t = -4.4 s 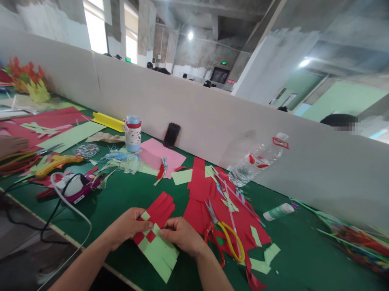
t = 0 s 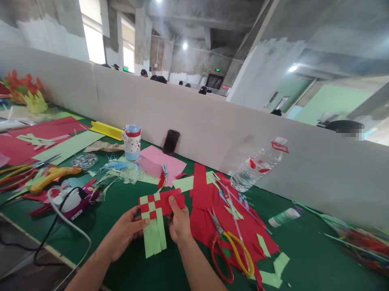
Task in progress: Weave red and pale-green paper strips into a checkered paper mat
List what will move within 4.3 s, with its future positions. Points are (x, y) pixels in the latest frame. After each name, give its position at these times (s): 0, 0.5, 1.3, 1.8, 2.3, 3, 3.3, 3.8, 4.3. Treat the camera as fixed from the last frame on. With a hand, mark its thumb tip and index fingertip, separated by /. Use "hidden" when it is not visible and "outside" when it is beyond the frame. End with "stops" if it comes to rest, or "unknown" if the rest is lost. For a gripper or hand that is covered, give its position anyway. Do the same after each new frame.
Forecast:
red and pale-green woven paper mat: (157, 214) (160, 212) (158, 212) (155, 207) (152, 208) (150, 214) (157, 221) stops
left hand: (153, 218)/(153, 207) (163, 226)/(162, 214) (153, 209)/(156, 204) (150, 204)/(152, 198) (144, 197)/(146, 198) (146, 199)/(144, 198) (154, 205)/(151, 204) (157, 204)/(153, 208) (157, 204)/(153, 208)
right hand: (170, 196)/(168, 202) (173, 196)/(172, 199) (172, 198)/(165, 196) (144, 226)/(145, 220) (143, 228)/(143, 223) (148, 220)/(144, 210) (165, 201)/(160, 201) (166, 201)/(163, 203) (166, 201)/(164, 204)

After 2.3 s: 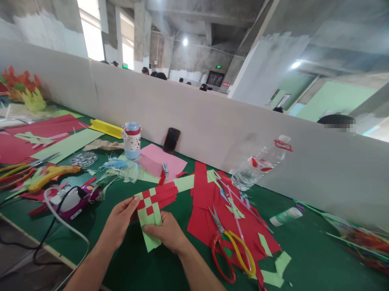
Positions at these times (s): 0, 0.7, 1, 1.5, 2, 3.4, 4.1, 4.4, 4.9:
red and pale-green woven paper mat: (153, 208) (150, 214) (157, 221) (159, 223) (159, 223) (148, 209) stops
left hand: (144, 197)/(146, 197) (146, 199)/(144, 197) (155, 204)/(151, 203) (157, 203)/(153, 207) (157, 203)/(153, 207) (150, 209)/(149, 201) (148, 209)/(147, 202) (150, 211)/(147, 199) (151, 208)/(150, 198)
right hand: (143, 228)/(143, 223) (148, 220)/(144, 210) (166, 200)/(160, 200) (166, 201)/(163, 202) (166, 200)/(164, 204) (150, 214)/(155, 216) (146, 219)/(150, 218) (146, 222)/(153, 226) (144, 225)/(145, 224)

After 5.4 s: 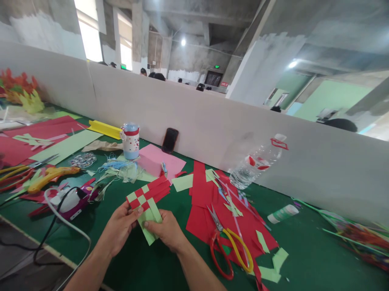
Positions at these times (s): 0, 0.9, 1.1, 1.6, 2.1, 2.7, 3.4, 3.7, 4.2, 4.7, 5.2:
red and pale-green woven paper mat: (148, 205) (149, 205) (148, 206) (148, 208) (146, 207) (144, 208) (141, 207) (148, 215) (155, 232) (156, 230) (154, 223)
left hand: (146, 208)/(145, 197) (144, 207)/(144, 200) (139, 203)/(138, 202) (144, 206)/(141, 198) (148, 211)/(141, 201) (146, 209)/(143, 201) (145, 209)/(143, 201) (149, 213)/(149, 207) (152, 211)/(151, 214) (155, 212)/(153, 217) (151, 208)/(151, 210)
right hand: (143, 223)/(143, 223) (143, 225)/(143, 225) (143, 225)/(142, 223) (148, 214)/(147, 222) (148, 221)/(151, 226) (146, 223)/(154, 228) (146, 218)/(155, 228) (158, 207)/(153, 203) (159, 206)/(157, 207) (157, 206)/(157, 213) (156, 208)/(153, 207)

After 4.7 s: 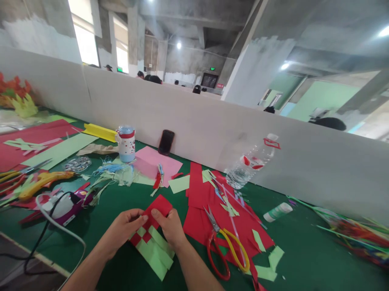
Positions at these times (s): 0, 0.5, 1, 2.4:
red and pale-green woven paper mat: (151, 233) (149, 226) (150, 226) (160, 243)
left hand: (150, 215)/(148, 220) (146, 211)/(147, 213) (149, 217)/(151, 214) (150, 237)/(150, 215)
right hand: (152, 208)/(153, 216) (152, 210)/(149, 210) (155, 206)/(152, 214) (164, 215)/(166, 211)

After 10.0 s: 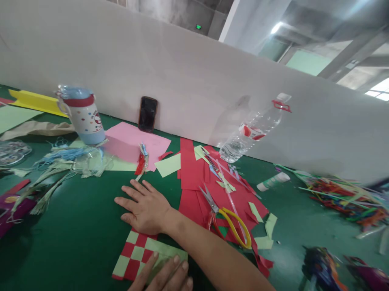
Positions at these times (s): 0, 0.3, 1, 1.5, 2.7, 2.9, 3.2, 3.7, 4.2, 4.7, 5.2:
right hand: (120, 216)/(116, 199) (120, 217)/(117, 198) (123, 212)/(118, 197) (154, 222)/(145, 211) (162, 236)/(148, 224) (169, 217)/(160, 204) (155, 201)/(155, 196) (154, 208)/(153, 208) (156, 218)/(150, 220) (157, 231)/(145, 231) (154, 202)/(157, 199)

